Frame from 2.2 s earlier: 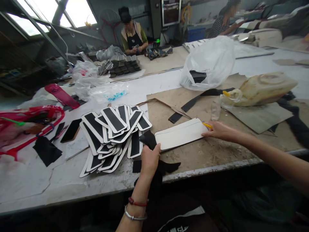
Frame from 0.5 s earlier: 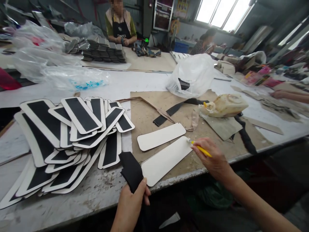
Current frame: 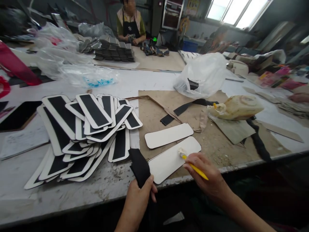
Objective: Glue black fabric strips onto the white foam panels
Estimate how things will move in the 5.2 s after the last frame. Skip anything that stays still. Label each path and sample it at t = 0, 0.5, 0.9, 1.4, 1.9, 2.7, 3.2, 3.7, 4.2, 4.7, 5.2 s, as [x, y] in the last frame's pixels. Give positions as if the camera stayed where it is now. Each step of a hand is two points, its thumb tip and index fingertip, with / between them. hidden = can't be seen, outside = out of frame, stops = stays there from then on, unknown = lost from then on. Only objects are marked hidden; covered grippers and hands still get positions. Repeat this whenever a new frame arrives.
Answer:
yellow-handled glue brush: [194, 166] [187, 162] [204, 151] [199, 161] [228, 164] [183, 183] [213, 157] [162, 161] [159, 163] [201, 146] [195, 144]
bunch of black fabric strips: [141, 169] [140, 169] [140, 169] [141, 169] [129, 177] [152, 198] [136, 202] [138, 168] [141, 165] [141, 163] [142, 161]
black fabric strip: hidden hidden hidden hidden hidden [162, 180] [210, 172] [170, 165] [171, 164] [176, 160] [174, 160]
white foam panel: [174, 160] [174, 160] [173, 161] [177, 162] [179, 161] [179, 161] [179, 161] [179, 161] [180, 155] [176, 160] [175, 159]
left hand: [154, 173]/[156, 192] [152, 174]/[155, 192] [152, 174]/[155, 192] [155, 174]/[157, 191] [151, 177]/[150, 185] [173, 205]/[172, 212] [158, 205]/[155, 205] [154, 173]/[154, 177] [156, 168]/[154, 179] [154, 168]/[152, 181] [156, 165]/[152, 179]
right hand: [189, 165]/[186, 163] [180, 159]/[180, 162] [200, 148]/[199, 149] [198, 158]/[196, 160] [221, 163]/[217, 160] [168, 182]/[173, 189] [195, 158]/[199, 164] [161, 164]/[162, 164] [161, 162]/[160, 162] [194, 148]/[197, 152] [191, 145]/[195, 147]

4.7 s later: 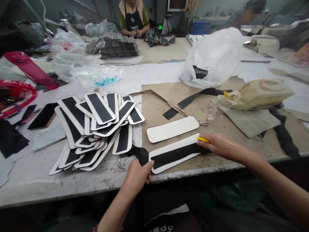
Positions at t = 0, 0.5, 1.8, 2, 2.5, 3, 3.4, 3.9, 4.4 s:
yellow-handled glue brush: [205, 140] [199, 138] [228, 140] [224, 140] [221, 139] [211, 142] [210, 143] [210, 143] [192, 165]
bunch of black fabric strips: [141, 156] [142, 154] [137, 156] [134, 159] [127, 162] [130, 164] [134, 165] [151, 183] [152, 182]
black fabric strip: [177, 155] [176, 154] [183, 152] [181, 154] [176, 154] [173, 152] [174, 154] [176, 155] [173, 158]
left hand: [154, 161]/[152, 173] [156, 158]/[151, 171] [153, 161]/[149, 171] [149, 162]/[147, 169] [141, 161]/[141, 170] [138, 168]/[138, 164] [141, 172]/[139, 165] [141, 180]/[141, 169] [141, 179]/[143, 168]
right hand: [197, 142]/[201, 147] [194, 139]/[199, 141] [210, 139]/[217, 145] [207, 142]/[218, 147] [205, 140]/[212, 146] [202, 140]/[200, 133] [202, 142]/[200, 133] [204, 142]/[203, 133] [195, 159]/[176, 148]

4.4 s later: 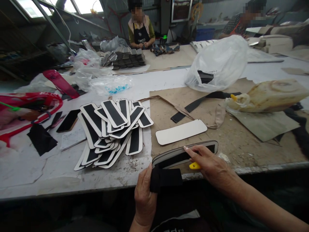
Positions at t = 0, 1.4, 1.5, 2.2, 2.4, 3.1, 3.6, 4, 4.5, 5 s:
yellow-handled glue brush: [200, 165] [208, 154] [213, 145] [233, 152] [231, 152] [229, 158] [233, 159] stops
bunch of black fabric strips: [162, 180] [158, 183] [157, 180] [141, 181] [143, 180] [135, 166] [137, 164] [137, 166] [136, 167] [139, 164]
black fabric strip: [182, 158] [181, 161] [182, 157] [183, 163] [185, 165] [178, 167] [182, 166] stops
white foam panel: [182, 158] [181, 163] [182, 159] [183, 163] [185, 165] [178, 167] [182, 166] stops
left hand: [152, 177]/[153, 166] [151, 178]/[156, 169] [151, 176]/[153, 165] [143, 159]/[149, 167] [142, 161]/[153, 165] [152, 171]/[149, 166] [153, 170]/[148, 163] stops
right hand: [203, 159]/[184, 149] [204, 158]/[203, 154] [211, 152]/[205, 142] [214, 147]/[220, 156] [213, 150]/[219, 158] [210, 156]/[213, 162] [213, 155]/[216, 162] [213, 158]/[213, 159] [212, 156]/[209, 156] [212, 156]/[213, 158]

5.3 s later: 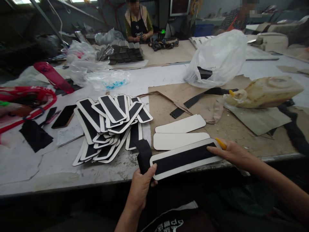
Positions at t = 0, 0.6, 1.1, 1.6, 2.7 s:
yellow-handled glue brush: [223, 146] [225, 148] [204, 179] [220, 171] [222, 136]
bunch of black fabric strips: [144, 157] [147, 156] [147, 156] [146, 156] [83, 156]
black fabric strip: [185, 159] [183, 159] [181, 160] [181, 159] [132, 121]
white foam panel: [185, 159] [183, 159] [181, 160] [181, 159] [132, 121]
left hand: [157, 163]/[156, 167] [159, 162]/[157, 170] [160, 163]/[157, 175] [160, 163]/[156, 175] [106, 151]/[110, 158]
right hand: [207, 147]/[212, 152] [220, 147]/[216, 141] [195, 172]/[181, 161] [215, 167]/[197, 155] [208, 130]/[203, 135]

